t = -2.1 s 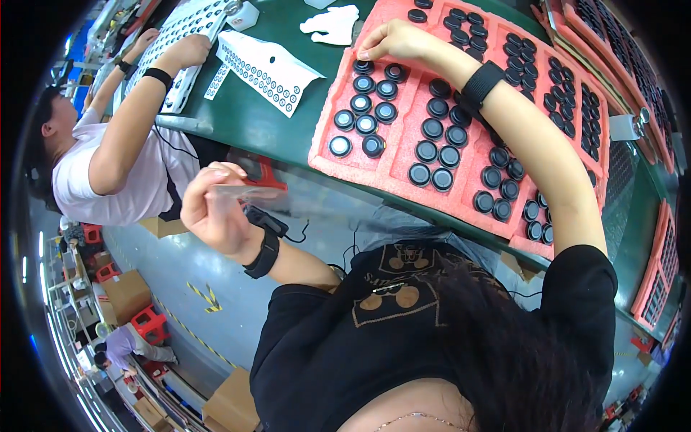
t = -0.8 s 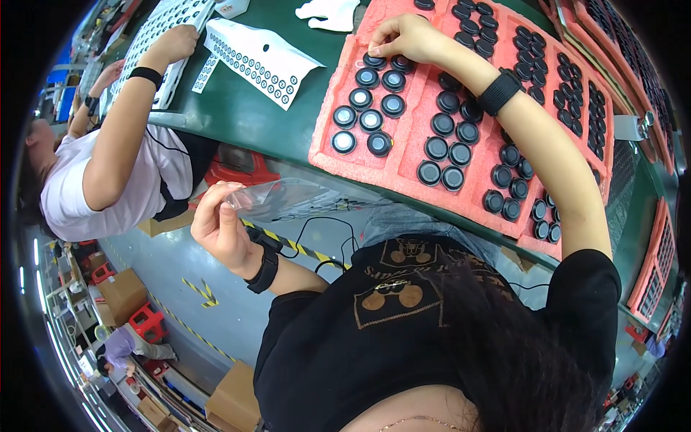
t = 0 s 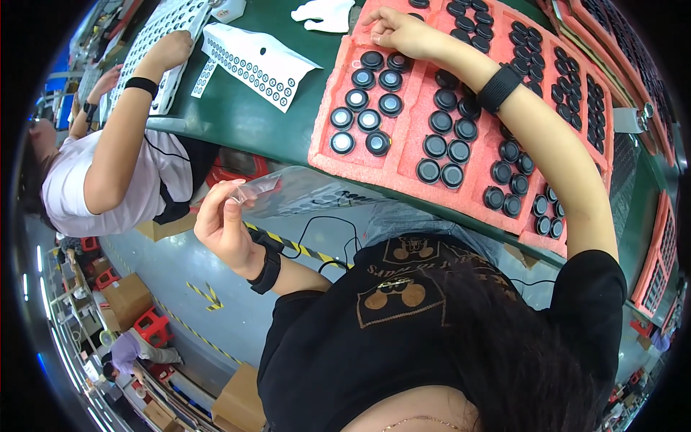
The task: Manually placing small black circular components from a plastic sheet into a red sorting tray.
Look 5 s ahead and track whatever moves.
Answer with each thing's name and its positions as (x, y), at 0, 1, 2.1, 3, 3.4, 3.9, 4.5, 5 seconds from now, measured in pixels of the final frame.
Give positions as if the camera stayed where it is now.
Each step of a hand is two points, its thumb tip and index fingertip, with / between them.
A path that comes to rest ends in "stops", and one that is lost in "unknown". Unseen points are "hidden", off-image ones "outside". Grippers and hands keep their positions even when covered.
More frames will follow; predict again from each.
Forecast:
clear sheet of black round stickers: hidden (295, 215) (351, 188) (397, 197) (409, 193) (414, 204) (419, 198) (426, 209)
left hand: (233, 201)/(232, 183) (250, 61)/(275, 36) (301, 132)/(286, 107) (365, 165)/(352, 137) (373, 154)/(375, 147) (380, 149)/(376, 147) (392, 167)/(387, 146) (394, 167)/(391, 154)
right hand: (363, 52)/(359, 29) (347, 136)/(353, 143) (384, 133)/(383, 114) (420, 170)/(403, 153) (424, 162)/(420, 143) (425, 158)/(418, 137) (441, 165)/(441, 148) (450, 167)/(454, 160)

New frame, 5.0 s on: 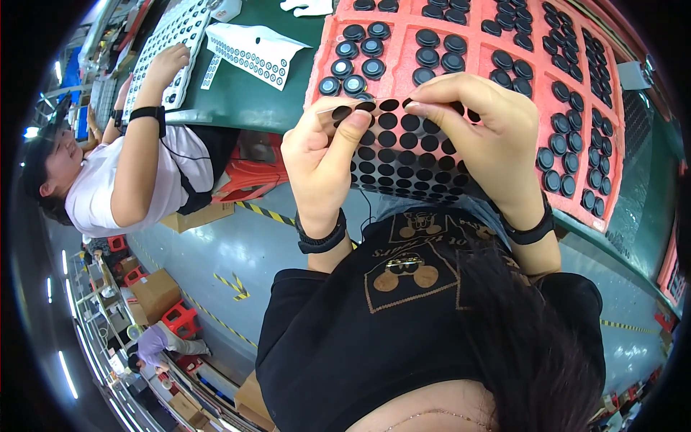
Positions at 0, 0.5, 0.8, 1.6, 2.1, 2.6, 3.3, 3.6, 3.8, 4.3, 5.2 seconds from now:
black round sticker: (390, 105) (382, 105) (396, 109) (391, 116) (399, 107) (385, 11) (376, 30) stops
left hand: (364, 113)/(362, 102) (357, 113)/(360, 107) (371, 117)/(374, 113) (373, 115)/(387, 120) (354, 109)/(377, 112) (362, 122)/(378, 127) (364, 126)/(378, 127) (364, 127)/(376, 126) (364, 126)/(377, 126) (362, 126)/(376, 127) (365, 133)/(378, 130)
right hand: (425, 108)/(426, 100) (422, 121)/(408, 104) (413, 104)/(400, 68) (402, 114)/(410, 20) (419, 99)/outside (392, 6)/outside (383, 24)/outside (383, 24)/outside (383, 26)/outside (377, 21)/outside (373, 45)/(360, 27)

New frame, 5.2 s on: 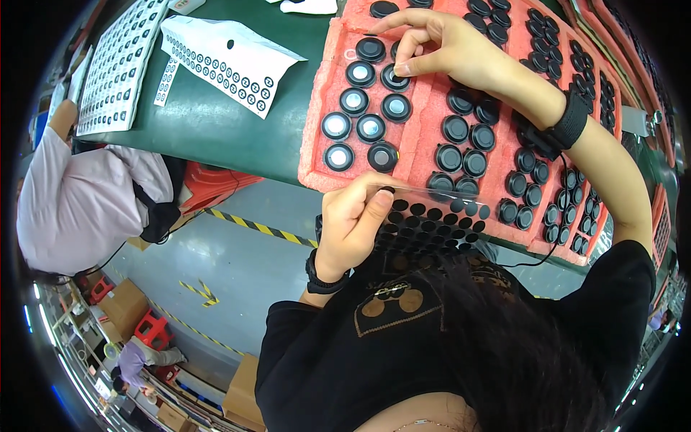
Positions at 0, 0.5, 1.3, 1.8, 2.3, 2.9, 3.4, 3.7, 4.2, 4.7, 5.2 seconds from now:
clear sheet of black round stickers: (428, 220) (426, 223) (428, 225) (428, 226) (422, 225) (439, 228) (442, 221) (445, 222) (435, 219) (404, 198) (407, 216)
left hand: (386, 192)/(399, 184) (388, 187)/(399, 185) (388, 183)/(401, 180) (387, 183)/(402, 180) (385, 179)/(399, 178) (379, 176)/(402, 165) (373, 164)/(411, 159) (376, 156)/(413, 155) (367, 154)/(395, 161) (294, 156)/(337, 148) (369, 179)/(356, 167)
right hand: (398, 69)/(379, 37) (396, 50)/(381, 18) (366, 62)/(364, 58) unknown

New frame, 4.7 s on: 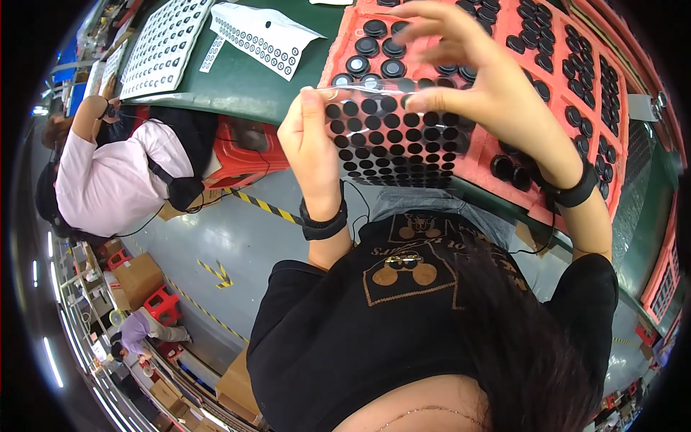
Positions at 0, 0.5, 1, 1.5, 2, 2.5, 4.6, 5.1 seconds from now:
clear sheet of black round stickers: (395, 136) (394, 144) (404, 153) (399, 156) (406, 162) (406, 161) hidden (401, 165)
left hand: (304, 91)/(341, 93) (361, 110)/(350, 99) (356, 107)/(354, 112) (347, 108)/(344, 112) (381, 132)/(376, 129) (382, 133)/(375, 131) unknown
right hand: (414, 87)/(395, 46) (423, 102)/(394, 61) (413, 97)/(392, 61) (405, 85)/(387, 62) (400, 59)/(381, 26) (402, 64)/(370, 20) (374, 79)/(377, 69) (371, 70)/(367, 52)

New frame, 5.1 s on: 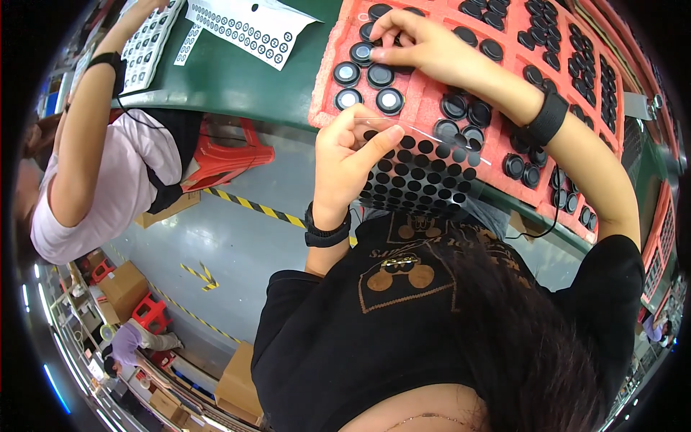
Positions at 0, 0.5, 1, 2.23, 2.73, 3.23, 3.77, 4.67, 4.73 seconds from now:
clear sheet of black round stickers: (421, 168) (422, 168) (422, 168) (412, 151) (426, 157) (432, 146) (424, 149) (429, 164) (427, 165)
black round sticker: hidden hidden hidden hidden hidden (468, 86) (472, 89) (368, 49) (365, 50)
left hand: (398, 132)/(388, 130) (398, 130)/(387, 125) (396, 128)/(386, 125) (368, 119)/(355, 111) (360, 107)/(353, 102) unknown
right hand: (379, 59)/(373, 38) (379, 70)/(374, 45) (379, 73)/(373, 46) (446, 109)/(435, 97) (454, 96)/(457, 85) (471, 85)/(453, 51) (473, 86)/(459, 34) (376, 43)/(343, 5) (372, 45)/(341, 10)

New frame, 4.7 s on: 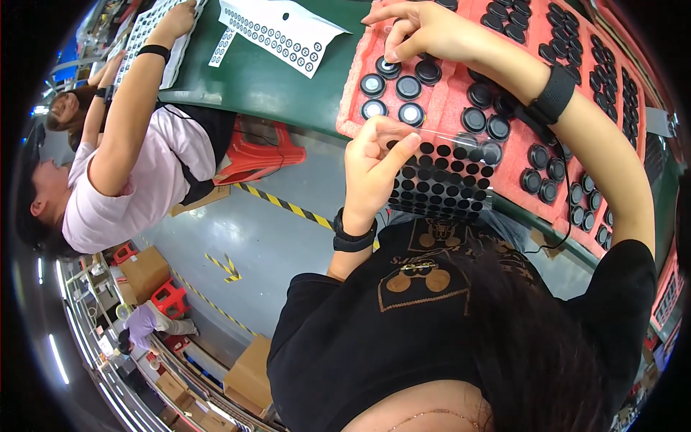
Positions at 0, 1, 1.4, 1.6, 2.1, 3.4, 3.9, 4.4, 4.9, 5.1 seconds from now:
clear sheet of black round stickers: (443, 175) (442, 174) (442, 173) (439, 174) (440, 178) (444, 188) (446, 186) (446, 172) (487, 190) (488, 206)
left hand: (414, 138)/(409, 131) (416, 140)/(410, 134) (416, 139)/(409, 134) (416, 140)/(408, 134) (415, 140)/(407, 133) (424, 149)/(416, 144) (422, 148)/(417, 141) (395, 128)/(392, 119) (438, 151)/(424, 126) (455, 163)/(445, 140)
right hand: (395, 58)/(365, 24) (391, 60)/(370, 32) (391, 60)/(363, 32) (385, 48)/(361, 25) (387, 57)/(363, 8) (381, 86)/(381, 71) (377, 73)/(372, 49) (462, 151)/(445, 124) (520, 153)/(508, 130) (518, 167)/(517, 140)

